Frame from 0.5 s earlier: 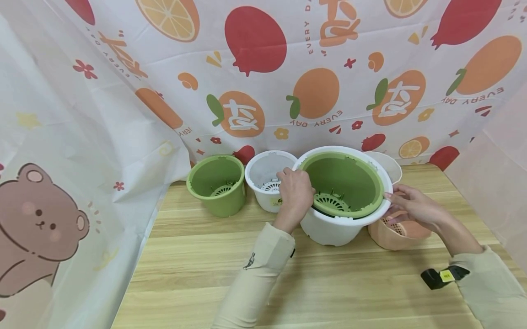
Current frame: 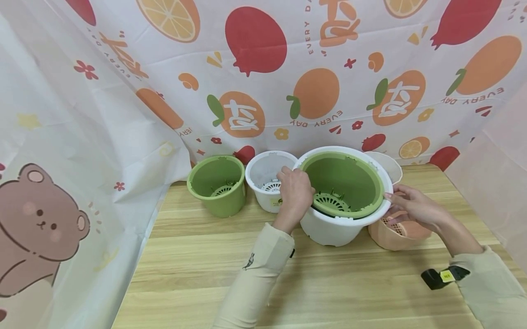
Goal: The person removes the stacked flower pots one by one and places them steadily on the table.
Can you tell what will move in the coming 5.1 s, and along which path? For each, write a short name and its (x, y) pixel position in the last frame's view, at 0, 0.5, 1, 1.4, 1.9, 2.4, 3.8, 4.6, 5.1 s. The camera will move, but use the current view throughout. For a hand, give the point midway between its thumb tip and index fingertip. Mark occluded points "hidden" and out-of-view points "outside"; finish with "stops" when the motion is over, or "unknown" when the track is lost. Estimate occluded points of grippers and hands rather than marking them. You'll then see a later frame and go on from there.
left hand: (294, 188) (295, 186) (294, 185) (293, 186) (292, 185) (290, 184) (285, 183) stops

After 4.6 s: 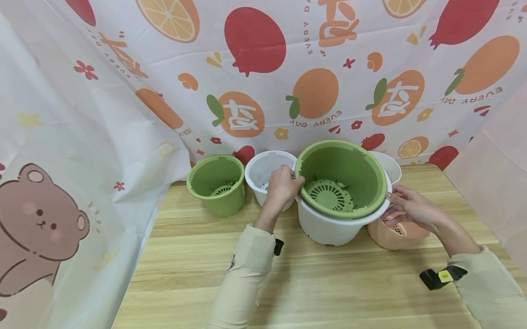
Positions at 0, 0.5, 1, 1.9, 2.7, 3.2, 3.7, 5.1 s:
large green plastic flower pot: (341, 179) (340, 177) (340, 173) (345, 159) (336, 145) (300, 142) (268, 148) (239, 192)
left hand: (285, 183) (283, 181) (283, 177) (280, 162) (263, 156) (229, 156) (199, 164) (175, 210)

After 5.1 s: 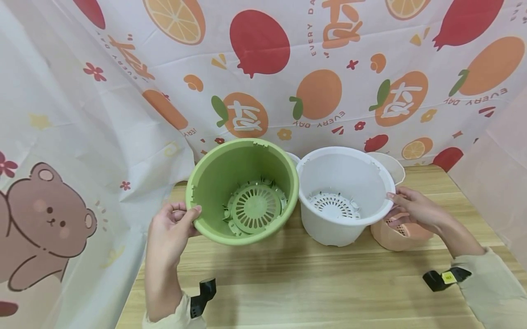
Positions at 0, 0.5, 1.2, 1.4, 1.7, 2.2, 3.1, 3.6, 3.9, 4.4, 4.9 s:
large green plastic flower pot: (243, 192) (240, 207) (242, 221) stops
left hand: (181, 209) (178, 220) (188, 235) (188, 237) (189, 237) (190, 236) (190, 235) (191, 234) (191, 233) (182, 231) (173, 226)

